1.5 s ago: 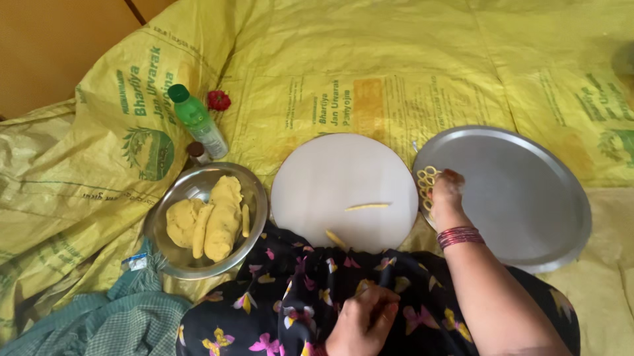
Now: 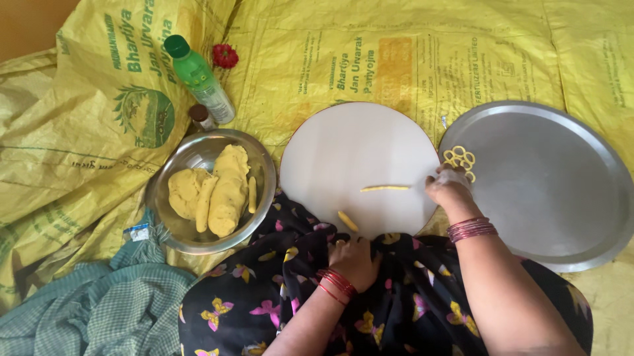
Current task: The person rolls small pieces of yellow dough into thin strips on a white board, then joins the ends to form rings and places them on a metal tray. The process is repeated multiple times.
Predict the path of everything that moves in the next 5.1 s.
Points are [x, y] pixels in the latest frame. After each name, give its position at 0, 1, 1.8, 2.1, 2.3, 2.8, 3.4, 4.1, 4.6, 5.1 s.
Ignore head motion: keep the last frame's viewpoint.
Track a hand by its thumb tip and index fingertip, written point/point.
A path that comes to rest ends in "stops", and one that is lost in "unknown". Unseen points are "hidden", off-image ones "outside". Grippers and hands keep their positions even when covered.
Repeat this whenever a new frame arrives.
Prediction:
short thick dough piece: [348, 222] [348, 222] [348, 222] [348, 222] [348, 222] [348, 222] [348, 222] [348, 212] [349, 205] [350, 206]
left hand: [382, 254]/[366, 244] [343, 210]/[339, 205] [357, 228]/[348, 218] [355, 227]/[349, 218] [362, 232]/[352, 220] [364, 239]/[353, 224] [359, 232]/[352, 221] [356, 227]/[349, 219] [354, 218]/[350, 215] [293, 198]/[324, 189]
right hand: [427, 175]/[440, 170] [374, 223]/[396, 194] [367, 207]/[385, 177] [367, 224]/[384, 195] [362, 220]/[378, 190] [371, 225]/[370, 196] [362, 216]/[366, 187] [359, 224]/[362, 196] [358, 223]/[354, 197] [357, 217]/[359, 201]

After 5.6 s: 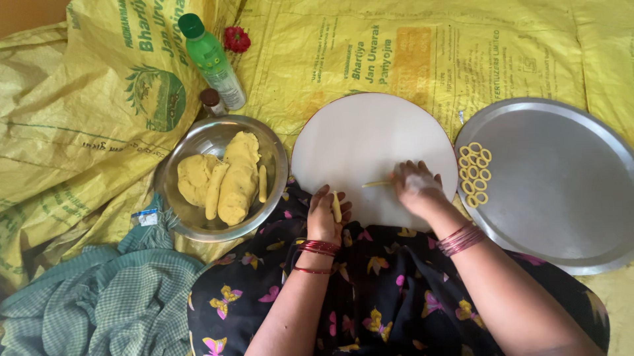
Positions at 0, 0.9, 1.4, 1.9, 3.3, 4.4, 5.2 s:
short thick dough piece: [337, 207] [334, 194] stops
left hand: [329, 195]/[328, 185] [342, 192]/[336, 184] [338, 192]/[337, 182] [342, 192]/[336, 184] [344, 196]/[337, 187] stops
right hand: [391, 179]/[397, 177] [353, 206]/[356, 174] [357, 204]/[360, 172] [353, 216]/[357, 182] [365, 196]/[376, 165] [371, 211]/[385, 184] [381, 197]/[400, 172]

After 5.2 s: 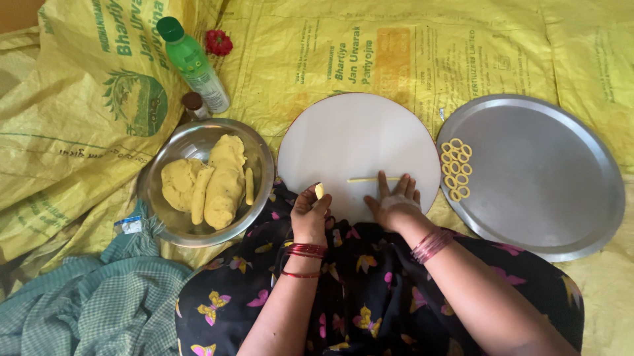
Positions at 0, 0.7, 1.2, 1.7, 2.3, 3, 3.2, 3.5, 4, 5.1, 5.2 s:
right hand: [366, 195]/[384, 170] [375, 186]/[396, 161] [362, 213]/[380, 181] [362, 208]/[377, 180] [358, 193]/[374, 164] [356, 198]/[369, 168] [346, 215]/[358, 180] [349, 197]/[359, 163] [339, 213]/[350, 179] [343, 224]/[346, 193] [344, 226]/[343, 195]

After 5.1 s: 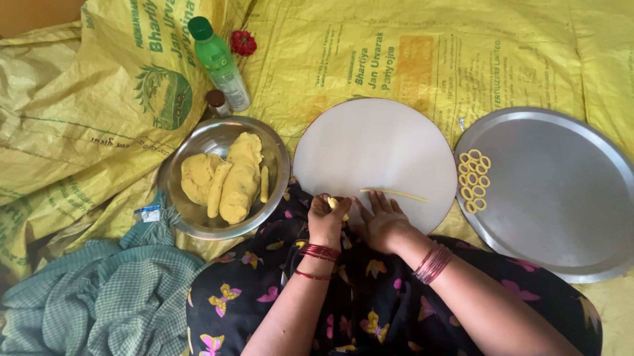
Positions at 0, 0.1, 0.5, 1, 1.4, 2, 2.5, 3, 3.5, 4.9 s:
thin yellow dough strip: [393, 192] [393, 191] [394, 187] [393, 188] [390, 195] [391, 196] [390, 196] [364, 192] [364, 192] [359, 194]
right hand: [353, 226]/[358, 196] [354, 228]/[355, 198] [351, 219]/[350, 187] [350, 216]/[349, 186] [350, 234]/[351, 206] [353, 230]/[356, 200] [347, 229]/[353, 198] [372, 198]/[369, 198] [372, 194]/[370, 191] [369, 184]/[371, 183]

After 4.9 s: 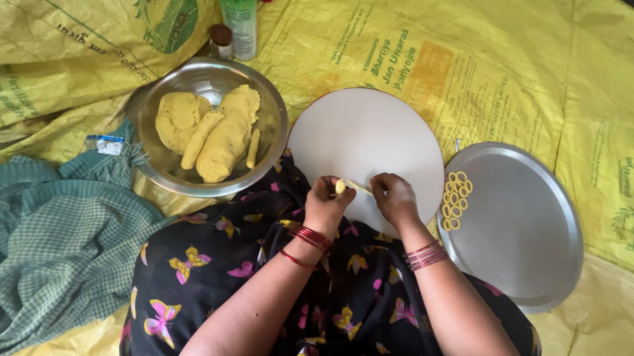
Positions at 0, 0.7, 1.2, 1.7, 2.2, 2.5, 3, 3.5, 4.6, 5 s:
thin yellow dough strip: [365, 190] [360, 188] [378, 197] [379, 195] [383, 211] [380, 207] [367, 182] [364, 181] [372, 178] [372, 178]
short thick dough piece: [340, 186] [340, 185] [338, 188] [332, 193] [355, 208] [354, 208] [344, 197] [344, 197] [351, 202] [354, 203]
left hand: [353, 190]/[342, 185] [353, 190]/[342, 184] [351, 191]/[341, 186] [352, 189]/[341, 191] [370, 206]/[372, 186] [372, 209]/[369, 204] [365, 192]/[370, 195] [366, 192]/[369, 193] [362, 190]/[371, 194] [384, 202]/[384, 208]
right hand: [371, 182]/[372, 181] [368, 183]/[369, 181] [468, 161]/[470, 156] [387, 202]/[390, 197] [383, 206]/[380, 204] [380, 207]/[375, 201] [384, 205]/[375, 190] [380, 197]/[373, 187] [380, 212]/[379, 169] [404, 209]/[400, 180]

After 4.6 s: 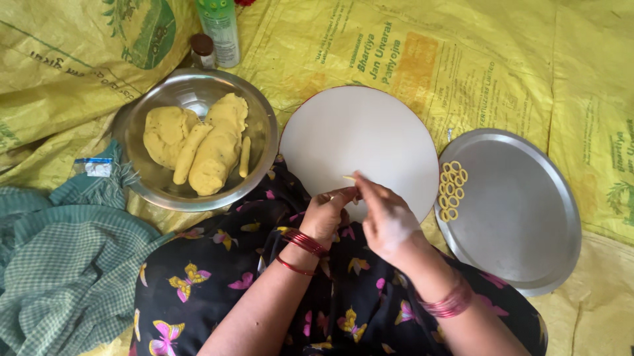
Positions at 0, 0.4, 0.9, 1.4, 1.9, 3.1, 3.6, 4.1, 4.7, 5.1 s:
short thick dough piece: [342, 203] [344, 205] [348, 213] [353, 223] [349, 220] hidden [343, 206] [348, 208] [344, 206] [340, 203]
yellow dough ring: [370, 197] [374, 198] [375, 207] [382, 212] [382, 209] [379, 205] [381, 204] [384, 209] [466, 177] [474, 209]
left hand: [352, 191]/[361, 194] [374, 201]/[375, 207] [364, 191]/[373, 206] [367, 205]/[376, 218] [362, 197]/[373, 210] [360, 192]/[371, 207] [370, 200]/[374, 204] [374, 205]/[375, 211] [369, 196]/[372, 205] [365, 196]/[364, 205]
right hand: [371, 211]/[366, 169] [394, 206]/[389, 177] [391, 204]/[384, 179] [400, 208]/[387, 180] [398, 205]/[386, 180] [397, 201]/[385, 180] [399, 197]/[386, 178] [394, 205]/[385, 177] [488, 173]/[475, 151] [472, 205]/[481, 195]

